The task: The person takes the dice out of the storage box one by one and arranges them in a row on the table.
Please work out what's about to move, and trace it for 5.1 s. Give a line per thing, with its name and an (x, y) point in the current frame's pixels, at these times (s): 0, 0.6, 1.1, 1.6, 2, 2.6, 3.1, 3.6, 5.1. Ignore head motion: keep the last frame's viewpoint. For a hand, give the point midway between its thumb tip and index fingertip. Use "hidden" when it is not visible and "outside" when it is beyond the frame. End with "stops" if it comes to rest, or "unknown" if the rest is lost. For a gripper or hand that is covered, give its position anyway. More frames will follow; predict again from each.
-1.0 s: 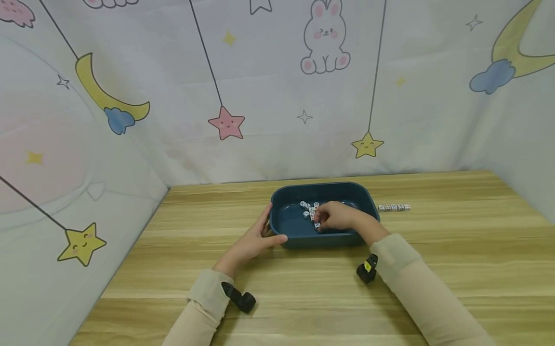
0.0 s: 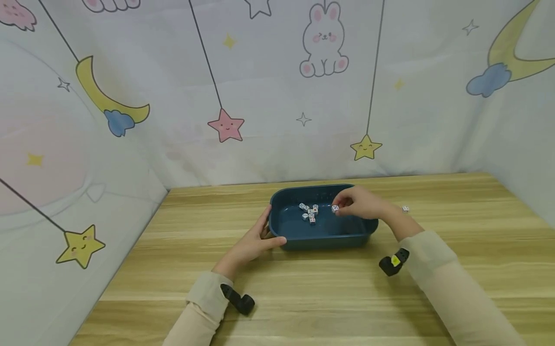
small white die: (335, 209) (379, 196) (405, 199) (414, 204) stops
right hand: (329, 211) (371, 200) (395, 199) (404, 202) (404, 206) (403, 206) (403, 206) (400, 194) (319, 202)

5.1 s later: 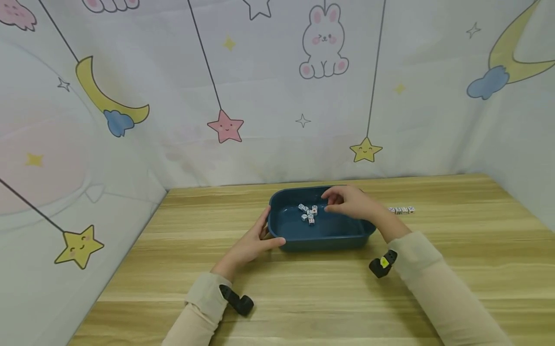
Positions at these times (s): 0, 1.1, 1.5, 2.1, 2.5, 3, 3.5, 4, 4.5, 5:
small white die: (311, 220) (311, 220) (312, 221) (315, 224) (316, 223) (334, 205) (383, 193) (412, 197) (421, 203) (421, 207)
right hand: (318, 204) (307, 220) (307, 223) (311, 225) (311, 226) (328, 207) (374, 196) (401, 198) (412, 204) (411, 207)

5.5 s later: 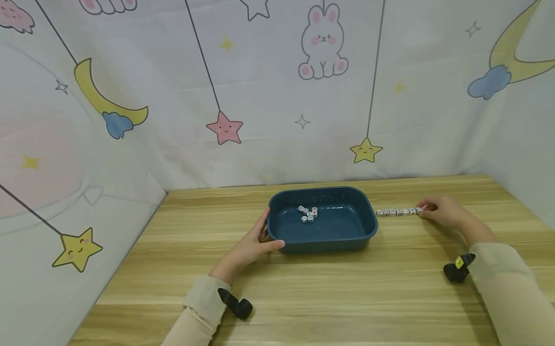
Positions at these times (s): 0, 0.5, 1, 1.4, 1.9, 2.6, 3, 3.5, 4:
right hand: (410, 210) (410, 210) (414, 200) (400, 187) (362, 185) (315, 197) (306, 205) (305, 215) (306, 220)

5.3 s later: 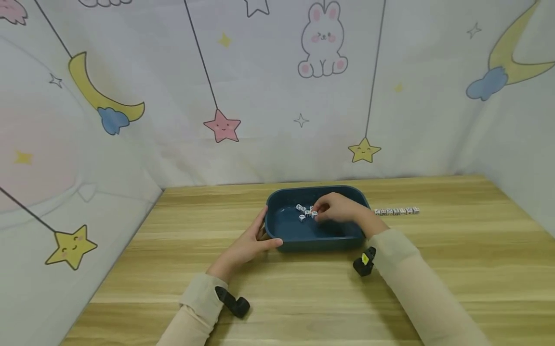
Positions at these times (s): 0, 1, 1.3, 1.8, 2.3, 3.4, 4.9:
small white die: (314, 214) (411, 193) (422, 198) (425, 204) (423, 210) stops
right hand: (310, 216) (400, 194) (412, 198) (416, 205) (415, 209) (388, 185) (306, 205)

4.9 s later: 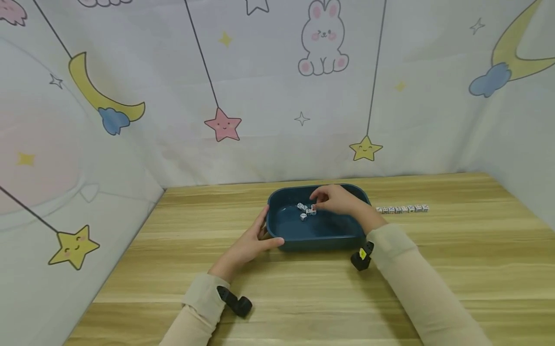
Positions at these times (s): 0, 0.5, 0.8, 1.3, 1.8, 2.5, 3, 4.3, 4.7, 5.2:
small white die: (313, 212) (314, 211) (313, 211) (313, 211) (314, 211) (317, 215) (317, 216) (392, 186) (422, 188) (435, 196)
right hand: (307, 203) (307, 210) (308, 212) (308, 212) (309, 213) (312, 217) (313, 219) (382, 190) (411, 189) (424, 194)

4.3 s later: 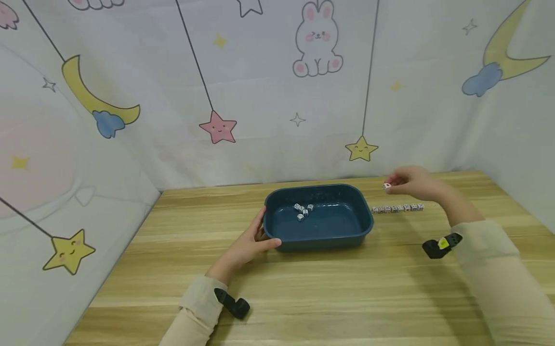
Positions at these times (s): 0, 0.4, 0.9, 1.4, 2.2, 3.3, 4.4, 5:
small white die: (388, 185) (417, 187) (430, 195) (431, 203) (428, 205) stops
right hand: (378, 190) (406, 189) (419, 194) (420, 203) (419, 205) (369, 171) (297, 201) (297, 213)

